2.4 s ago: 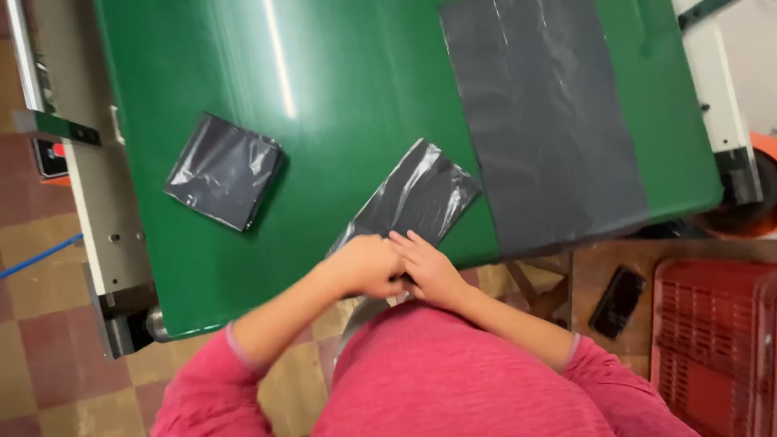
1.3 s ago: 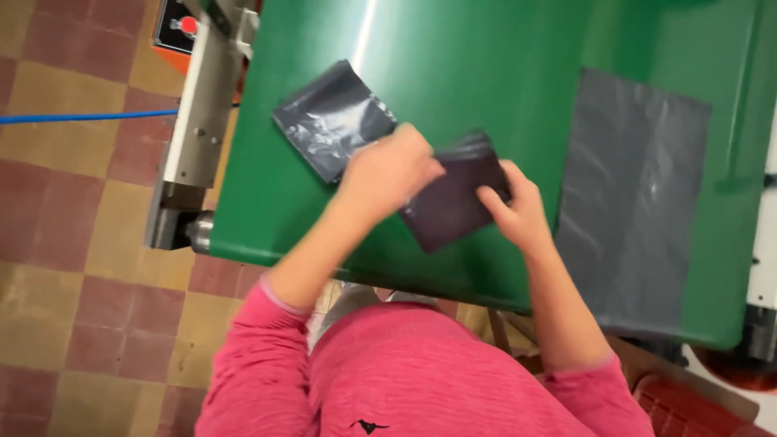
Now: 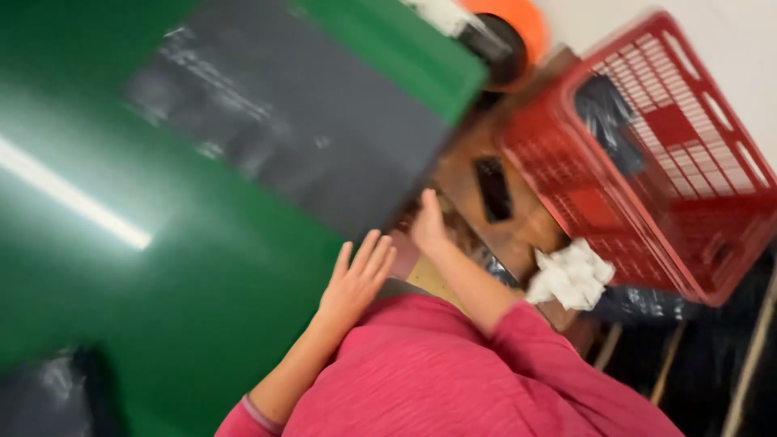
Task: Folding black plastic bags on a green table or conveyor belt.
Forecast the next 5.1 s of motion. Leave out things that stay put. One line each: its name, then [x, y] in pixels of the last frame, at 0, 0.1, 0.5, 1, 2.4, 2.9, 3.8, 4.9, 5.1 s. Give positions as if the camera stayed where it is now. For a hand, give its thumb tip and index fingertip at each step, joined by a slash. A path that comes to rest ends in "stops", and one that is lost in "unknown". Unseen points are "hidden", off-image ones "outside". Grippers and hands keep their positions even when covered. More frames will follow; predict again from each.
black plastic bag: [291, 109] [291, 109] [332, 150] [240, 193] [268, 211] [273, 201] [294, 218] [307, 207] [300, 216]
left hand: [379, 278]/[393, 250] [384, 271]/[401, 242] [391, 278]/[399, 253] [141, 234]/[140, 226] [221, 276]/[200, 277] [322, 255]/[279, 236] [315, 245]/[284, 227] [308, 222]/[266, 195] [307, 269]/[244, 242]
right hand: [425, 188]/[402, 187] [422, 190]/[402, 189] [461, 226]/[476, 191] [253, 98]/[240, 83] [384, 184]/[381, 162] [397, 175]/[391, 157] [269, 138]/[243, 106] [296, 223]/[275, 178] [324, 184]/[311, 138]

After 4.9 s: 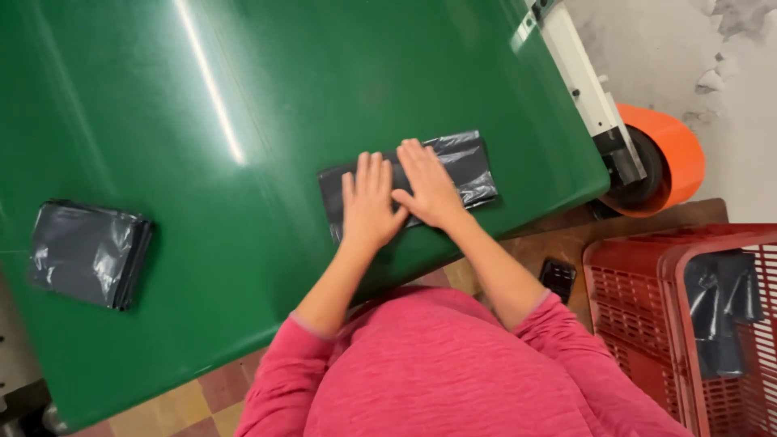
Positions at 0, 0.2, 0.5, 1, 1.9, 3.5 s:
stack of folded black plastic bags: [91, 255] [91, 255] [91, 255] [91, 255] [91, 255] [228, 246]
black plastic bag: [409, 185] [401, 187] [412, 191] [413, 197] [283, 226] hidden
left hand: [401, 197]/[386, 154] [379, 232]/[347, 179] [384, 245]/[379, 241] [377, 194]/[367, 197] [238, 235]/[217, 220] [9, 225]/outside
right hand: [393, 191]/[402, 146] [433, 176]/[449, 133] [400, 260]/[390, 221] [442, 207]/[429, 204] [308, 225]/[317, 193] [278, 231]/[272, 206]

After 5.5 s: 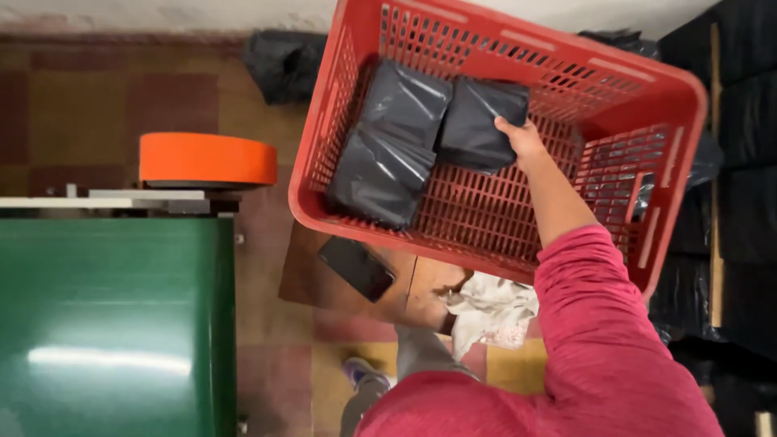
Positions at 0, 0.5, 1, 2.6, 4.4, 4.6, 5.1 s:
stack of folded black plastic bags: [482, 124] [466, 133] [438, 168] hidden hidden hidden hidden
crumpled white cloth: [492, 311] [492, 311] [473, 282] hidden hidden hidden hidden
right hand: [495, 119]/[498, 114] [473, 132]/[488, 117] [424, 342]/[419, 323] unknown

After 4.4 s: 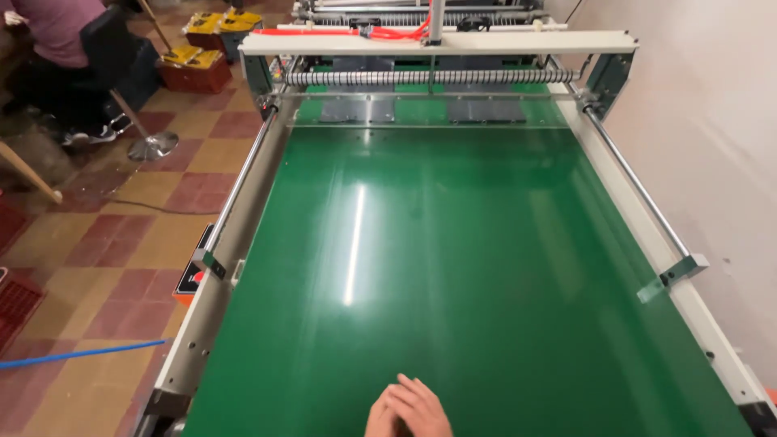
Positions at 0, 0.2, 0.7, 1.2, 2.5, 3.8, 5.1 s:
black plastic bag: [358, 107] [358, 107] [358, 107] [358, 107] [358, 107] [358, 107] [405, 399]
left hand: [407, 417]/[424, 400] [398, 415]/[419, 404] [378, 415]/[417, 407] [368, 335]/[392, 338] [363, 280]/[359, 279] outside outside
right hand: [396, 415]/[390, 395] [378, 421]/[366, 410] outside/[380, 396] [384, 411]/[360, 415] outside outside outside

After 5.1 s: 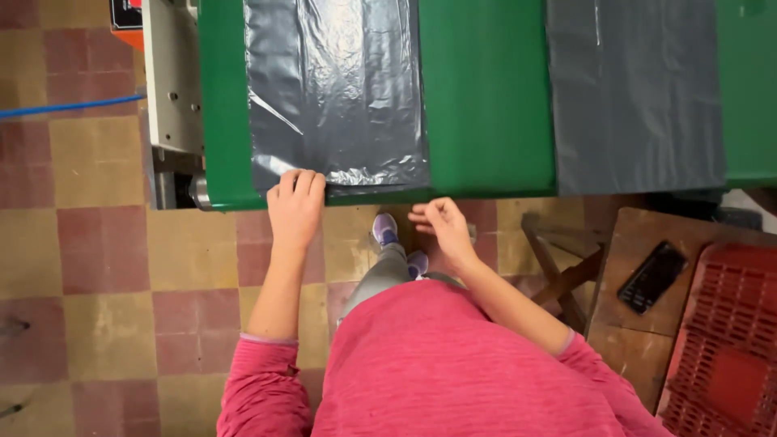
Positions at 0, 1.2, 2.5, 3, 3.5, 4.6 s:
black plastic bag: [338, 91] [403, 18] [396, 28] [376, 79] [420, 91] [378, 84]
black plastic bag: [635, 91] [635, 91] [635, 91] [635, 91] [635, 91] [542, 54]
left hand: [318, 187]/[320, 176] [333, 159]/[333, 149] [323, 52]/[303, 34] [342, 140]/[322, 86] [383, 84]/[388, 118] [549, 184]/[558, 171]
right hand: [426, 207]/[423, 209] [501, 145]/[503, 138] [447, 90]/[443, 63] [419, 84]/[442, 25] [434, 148]/[422, 136] [691, 170]/[686, 156]

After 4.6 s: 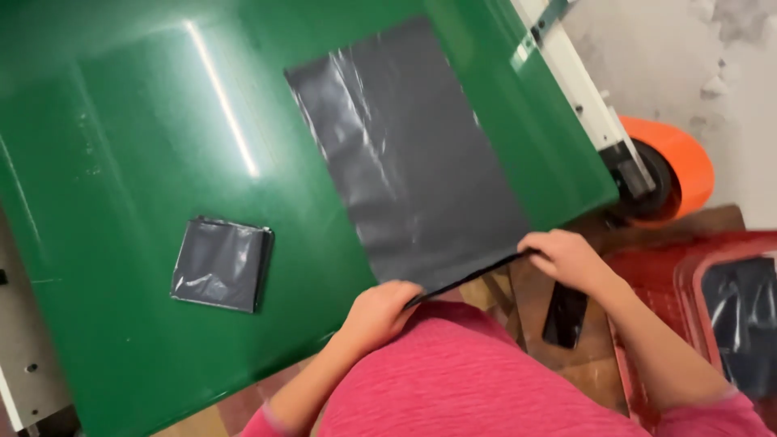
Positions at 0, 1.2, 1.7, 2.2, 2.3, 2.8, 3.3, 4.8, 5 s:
black plastic bag: [222, 265] [222, 265] [222, 265] [222, 265] [222, 265] [222, 265] [280, 249] [727, 322] [718, 286]
black plastic bag: [407, 164] [400, 184] [424, 179] [446, 192] [452, 191] [458, 189] [293, 216] [732, 318] [721, 281]
left hand: [410, 305]/[416, 291] [300, 193]/[341, 183] [391, 240]/[387, 233] [414, 164]/[405, 180] [428, 171]/[408, 164] [425, 218]/[407, 214] [259, 205]/[235, 209] unknown
right hand: [531, 258]/[523, 247] [468, 180]/[464, 175] [420, 250]/[401, 219] [468, 218]/[462, 208] [472, 216]/[464, 202] [458, 216]/[467, 189] [299, 221]/[306, 183] [727, 331]/[734, 330] [768, 310]/[764, 312]

